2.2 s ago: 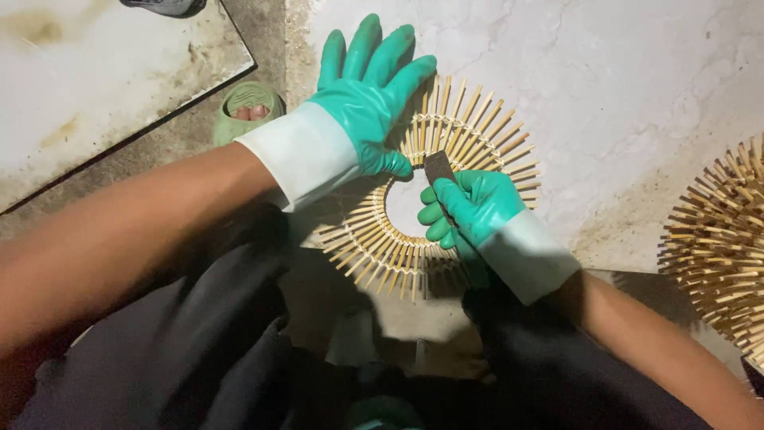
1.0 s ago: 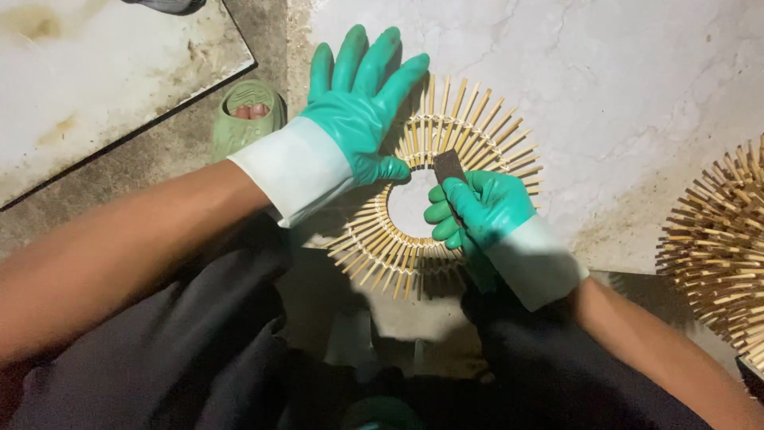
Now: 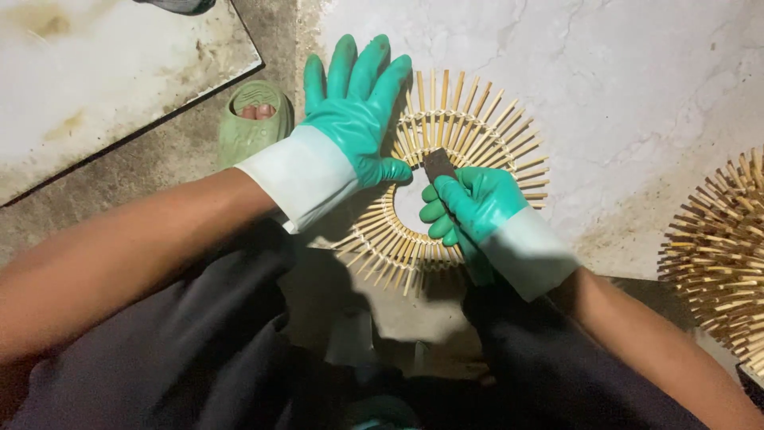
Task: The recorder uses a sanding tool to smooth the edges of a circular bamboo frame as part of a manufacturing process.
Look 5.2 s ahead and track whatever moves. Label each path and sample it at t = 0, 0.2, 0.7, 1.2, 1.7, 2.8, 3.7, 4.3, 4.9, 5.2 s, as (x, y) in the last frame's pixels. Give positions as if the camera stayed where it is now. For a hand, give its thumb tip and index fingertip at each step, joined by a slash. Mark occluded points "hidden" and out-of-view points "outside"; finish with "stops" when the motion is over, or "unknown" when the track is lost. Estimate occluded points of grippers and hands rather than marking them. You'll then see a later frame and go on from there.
left hand: (403, 185)/(401, 60) (405, 185)/(405, 58) (399, 189)/(396, 56) (397, 187)/(395, 60) (399, 187)/(402, 58) (396, 191)/(391, 57) (399, 188)/(396, 54) (399, 186)/(409, 52) (392, 196)/(398, 60) (395, 170)/(402, 60)
right hand: (437, 183)/(428, 200) (443, 181)/(433, 197) (452, 175)/(439, 191) (436, 182)/(423, 199) (442, 181)/(429, 199) (448, 179)/(433, 194) (449, 182)/(434, 198) (441, 184)/(429, 200) (443, 182)/(432, 198) (431, 186)/(423, 203)

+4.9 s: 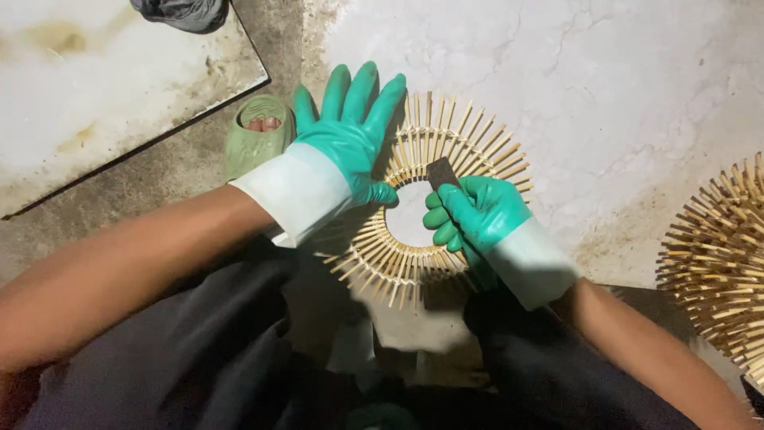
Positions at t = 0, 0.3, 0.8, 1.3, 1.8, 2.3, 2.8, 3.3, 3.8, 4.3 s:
left hand: (394, 205)/(399, 75) (396, 180)/(402, 75) (399, 185)/(405, 75) (400, 192)/(407, 78) (399, 198)/(398, 80) (399, 198)/(399, 78) (392, 204)/(400, 84) (394, 203)/(412, 89) (395, 206)/(396, 79) (398, 197)/(403, 83)

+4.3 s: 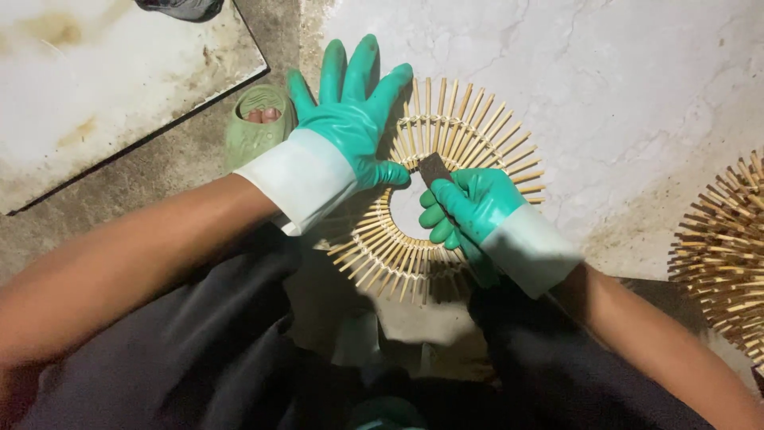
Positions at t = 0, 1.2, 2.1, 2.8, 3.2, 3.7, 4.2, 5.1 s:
left hand: (401, 189)/(405, 70) (396, 189)/(399, 65) (396, 191)/(402, 69) (394, 196)/(390, 62) (397, 191)/(407, 63) (394, 191)/(413, 62) (396, 193)/(392, 59) (400, 182)/(421, 65)
right hand: (436, 187)/(428, 211) (434, 185)/(425, 207) (434, 187)/(427, 206) (445, 180)/(433, 200) (438, 186)/(428, 205) (441, 188)/(431, 205) (448, 177)/(436, 197) (439, 185)/(429, 206)

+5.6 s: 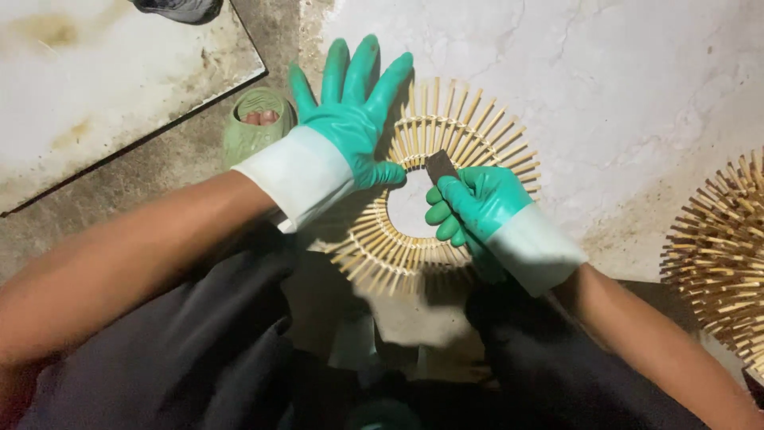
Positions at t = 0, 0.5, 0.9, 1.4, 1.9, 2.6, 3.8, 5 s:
left hand: (397, 186)/(406, 59) (404, 183)/(413, 55) (403, 183)/(425, 64) (399, 189)/(408, 62) (395, 192)/(387, 70) (394, 192)/(378, 70) (400, 189)/(409, 69) (396, 192)/(391, 63)

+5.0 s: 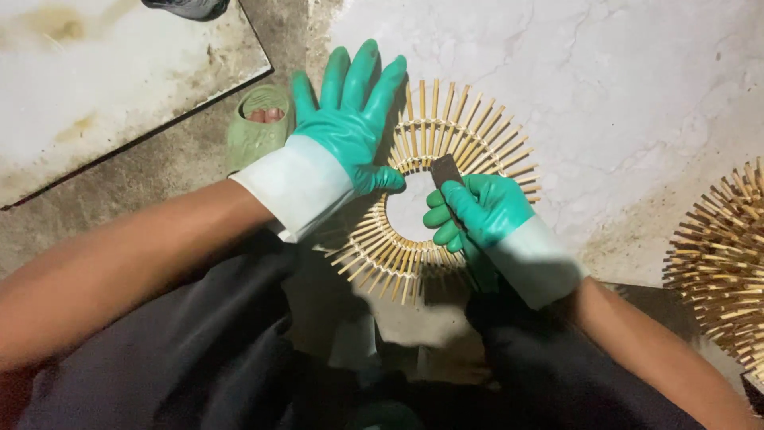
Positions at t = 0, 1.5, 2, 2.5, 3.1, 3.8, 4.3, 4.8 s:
left hand: (399, 194)/(398, 63) (399, 192)/(403, 71) (401, 192)/(413, 65) (397, 194)/(396, 67) (398, 193)/(405, 66) (397, 200)/(399, 65) (405, 189)/(416, 64) (404, 194)/(405, 62)

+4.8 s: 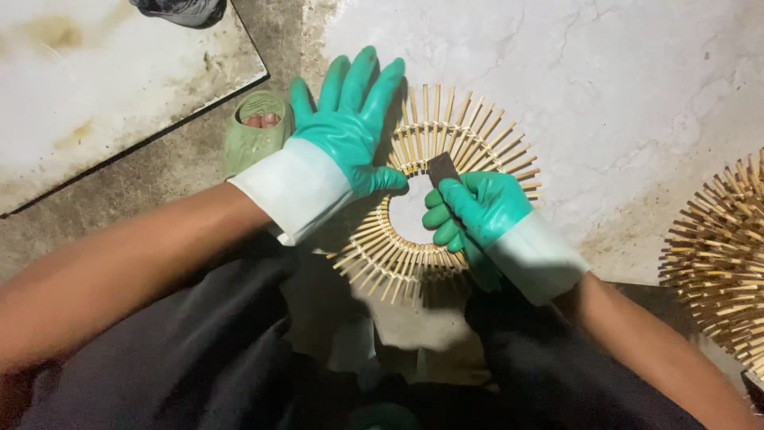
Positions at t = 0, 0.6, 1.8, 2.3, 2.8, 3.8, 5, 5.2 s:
left hand: (400, 195)/(398, 65) (402, 191)/(410, 70) (407, 188)/(415, 67) (405, 194)/(402, 67) (405, 189)/(393, 71) (402, 188)/(395, 73) (399, 187)/(406, 73) (401, 186)/(412, 68)

